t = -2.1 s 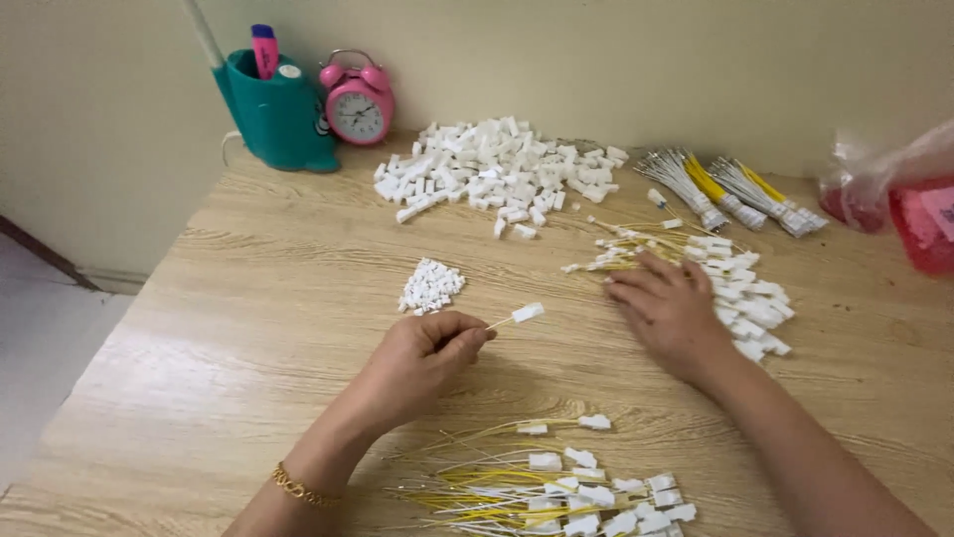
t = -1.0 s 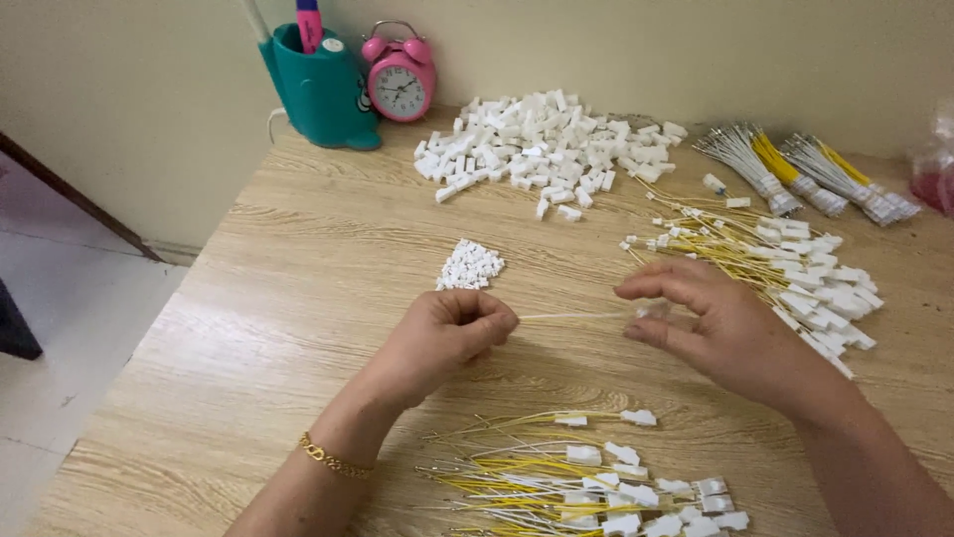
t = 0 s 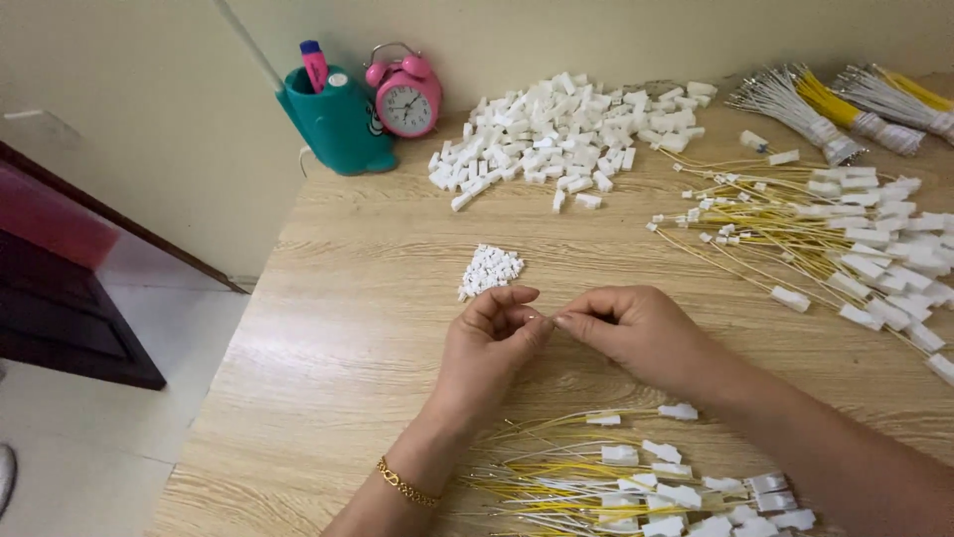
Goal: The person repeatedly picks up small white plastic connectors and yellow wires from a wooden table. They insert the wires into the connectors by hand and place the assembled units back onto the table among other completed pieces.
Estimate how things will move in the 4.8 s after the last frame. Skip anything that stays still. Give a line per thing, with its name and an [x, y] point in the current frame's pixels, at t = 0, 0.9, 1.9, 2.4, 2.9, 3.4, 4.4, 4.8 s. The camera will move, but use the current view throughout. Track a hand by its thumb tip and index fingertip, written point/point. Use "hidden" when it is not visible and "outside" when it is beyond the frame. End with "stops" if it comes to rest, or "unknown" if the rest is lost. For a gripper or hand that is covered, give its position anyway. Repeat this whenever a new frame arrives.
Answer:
yellow and white wire pair with white plug: [553, 319] [576, 293] [570, 318] [575, 317] stops
left hand: [549, 325]/[536, 296] [525, 267]/[524, 260] [549, 314]/[553, 303] [551, 319]/[555, 307] stops
right hand: [564, 327]/[556, 335] [591, 296]/[584, 306] [581, 318]/[564, 314] [585, 325]/[572, 322] [590, 320]/[582, 326] [593, 319]/[583, 324] [585, 317]/[574, 317] [582, 321]/[579, 325]

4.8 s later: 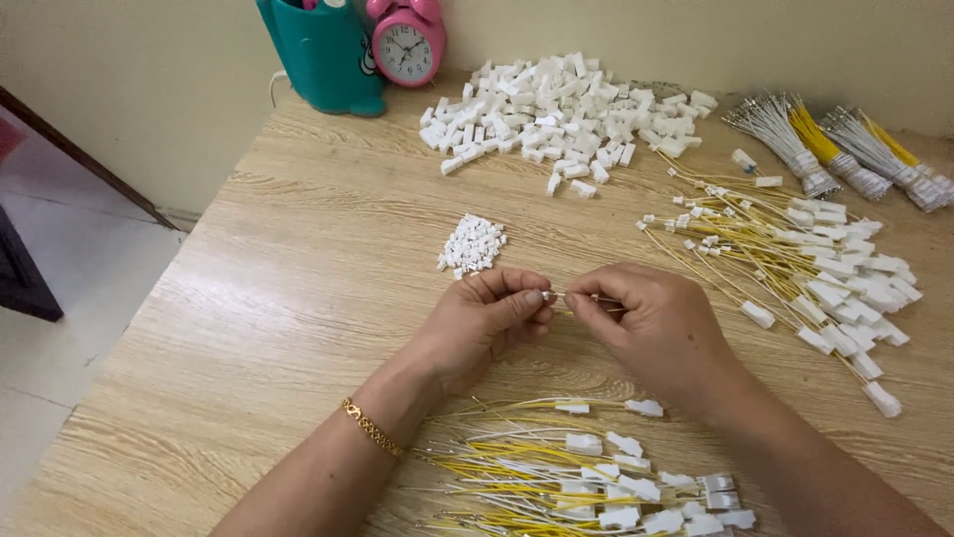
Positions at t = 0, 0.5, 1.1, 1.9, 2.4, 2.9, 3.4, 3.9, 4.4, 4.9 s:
yellow and white wire pair with white plug: [563, 297] [567, 278] [561, 277] [566, 281] [570, 282] [583, 286] [569, 283] [563, 276] stops
small white plastic connector: [547, 295] [562, 271] [554, 275] [557, 278] [559, 282] [565, 288] [562, 275] stops
left hand: [538, 297]/[543, 288] [555, 269]/[554, 245] [547, 277]/[541, 253] [551, 281]/[545, 255] [555, 284]/[548, 259] [559, 290]/[552, 265] [554, 278]/[549, 254] stops
right hand: [572, 297]/[567, 300] [590, 275]/[583, 272] [581, 282]/[574, 279] [578, 286]/[572, 281] [580, 288]/[573, 284] [580, 287]/[569, 289] [585, 282]/[576, 274] [576, 283]/[576, 276] [590, 284]/[589, 278] [590, 281]/[589, 278]

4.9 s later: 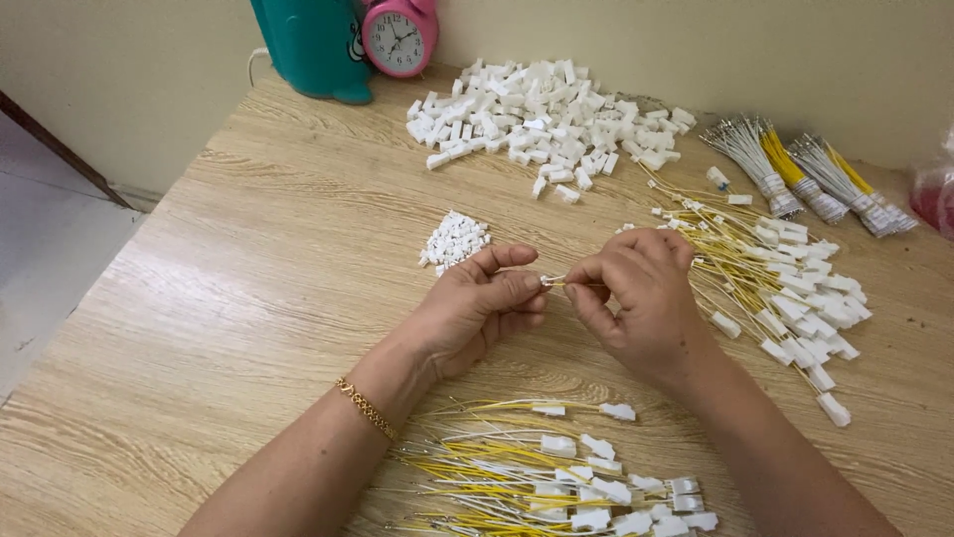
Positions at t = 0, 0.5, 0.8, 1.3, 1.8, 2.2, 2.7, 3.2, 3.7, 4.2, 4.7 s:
yellow and white wire pair with white plug: [562, 280] [566, 280] [570, 281] [579, 285] [583, 286] [592, 272] [626, 318] stops
yellow and white wire pair with white plug: [541, 400] [541, 400] [541, 400] [541, 400] [541, 400] [541, 400] [541, 396] [608, 323] [611, 320] [600, 320] [596, 309]
small white plastic connector: [544, 279] [546, 280] [551, 282] [556, 283] [561, 284] [571, 273] [595, 284] stops
left hand: [534, 281]/[530, 258] [533, 283]/[530, 262] [535, 285]/[531, 262] [537, 286]/[532, 264] [539, 288]/[532, 264] [539, 275]/[532, 251] [546, 293]/[551, 270] [575, 311]/[576, 327] [582, 336]/[558, 310] [582, 332]/[587, 331] [526, 291]/[519, 310]
right hand: [575, 287]/[573, 284] [578, 286]/[573, 283] [576, 286]/[574, 283] [572, 285]/[571, 287] [567, 287]/[570, 287] [591, 278]/[593, 273] [595, 426]/[600, 397] [647, 324]/[648, 319] [657, 311]/[658, 320] [624, 316]/[622, 327] [657, 344]/[668, 327]

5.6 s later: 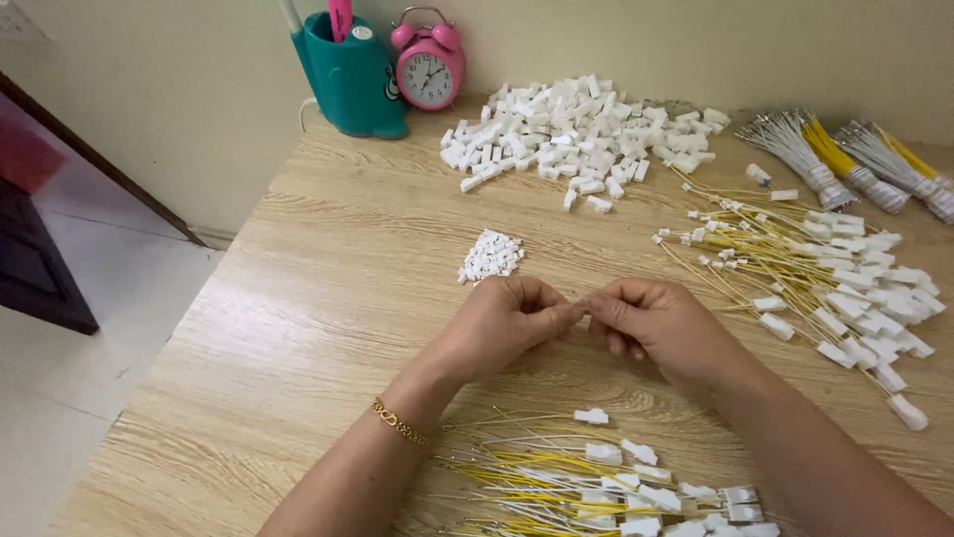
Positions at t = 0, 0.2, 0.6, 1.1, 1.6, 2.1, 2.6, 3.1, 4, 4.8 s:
yellow and white wire pair with white plug: [583, 309] [590, 313] [597, 312] [641, 273] [615, 318] [606, 319] [610, 318] [610, 318] [609, 327] [601, 308]
small white plastic connector: hidden hidden hidden hidden [586, 300] [585, 305] [589, 310] [590, 311] [593, 320] [584, 308]
left hand: [574, 318]/[570, 323] [539, 293]/[539, 268] [538, 256]/[530, 241] [536, 279]/[538, 269] [579, 307]/[590, 284] [580, 311]/[588, 288] [580, 313]/[584, 301] [584, 315]/[584, 300] [590, 327]/[584, 299] [575, 312]/[573, 285]
right hand: [592, 297]/[591, 317] [596, 305]/[595, 323] [590, 313]/[590, 324] [640, 284]/[638, 288] [616, 323]/[612, 317] [611, 319]/[608, 326] [620, 320]/[616, 329] [618, 325]/[618, 332] [610, 323]/[608, 334] [613, 317]/[622, 322]

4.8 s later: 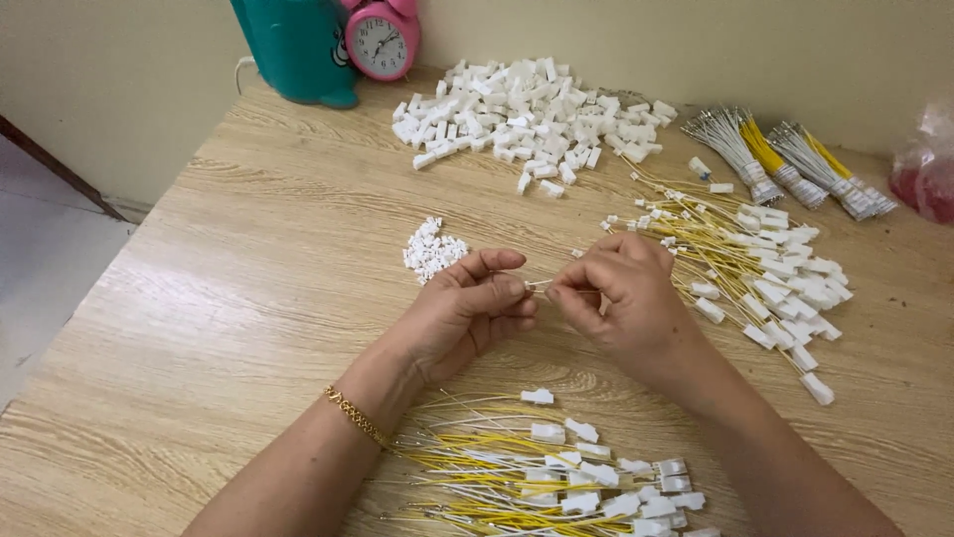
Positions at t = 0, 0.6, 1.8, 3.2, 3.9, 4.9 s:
yellow and white wire pair with white plug: [546, 285] [547, 289] [548, 292] [594, 263] [585, 262] [585, 262]
yellow and white wire pair with white plug: [473, 398] [473, 398] [473, 398] [473, 398] [509, 346] [565, 293]
small white plastic connector: [529, 285] [532, 289] [535, 289] [550, 262] stops
left hand: [520, 289]/[519, 262] [521, 295]/[521, 267] [529, 294]/[523, 269] [519, 285]/[516, 261] [525, 273]/[553, 308] [518, 290]/[514, 300]
right hand: [556, 294]/[565, 299] [558, 290]/[565, 298] [549, 291]/[559, 302] [596, 277]/[598, 254] [568, 341]/[580, 325] [608, 343]/[605, 291]

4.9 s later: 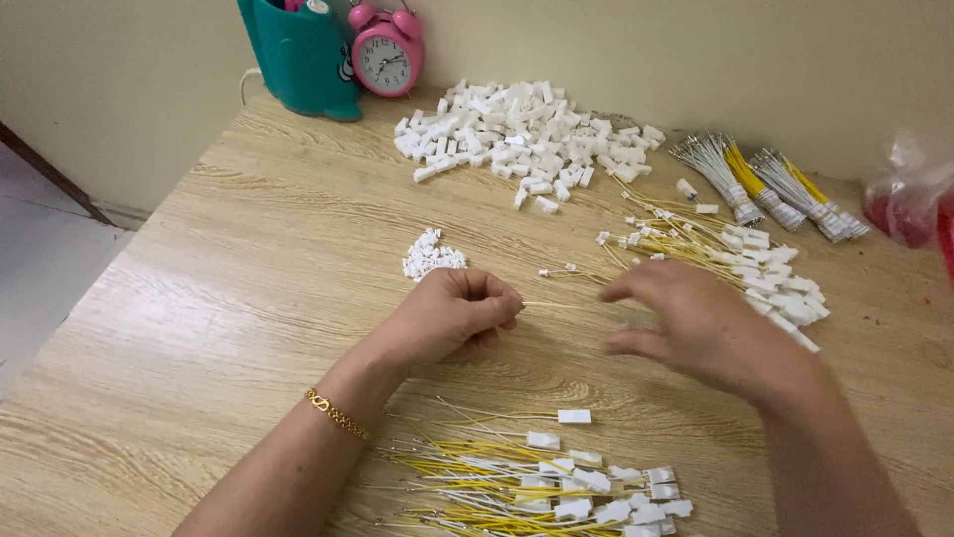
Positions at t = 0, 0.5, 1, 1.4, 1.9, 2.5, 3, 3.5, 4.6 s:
yellow and white wire pair with white plug: [563, 306] [539, 309] [549, 293] [545, 296] [544, 299] [555, 299] [562, 308] [565, 307] [583, 315]
small white plastic connector: hidden hidden hidden hidden hidden [521, 281] [532, 292] [537, 299] [544, 310]
left hand: [519, 302]/[514, 311] [525, 307]/[520, 309] [533, 324]/[528, 316] [473, 258]/[470, 237] [468, 275]/[468, 270] [518, 286]/[517, 272] [525, 293]/[533, 281] [526, 298]/[536, 288] [538, 309]/[536, 281]
right hand: [605, 354]/[602, 304] [550, 314]/[536, 315] [565, 293]/[560, 303] [551, 307]/[546, 313] [551, 304]/[544, 307] [560, 303]/[558, 298] [570, 309]/[561, 315] [572, 315]/[567, 320] [568, 313]/[569, 324]

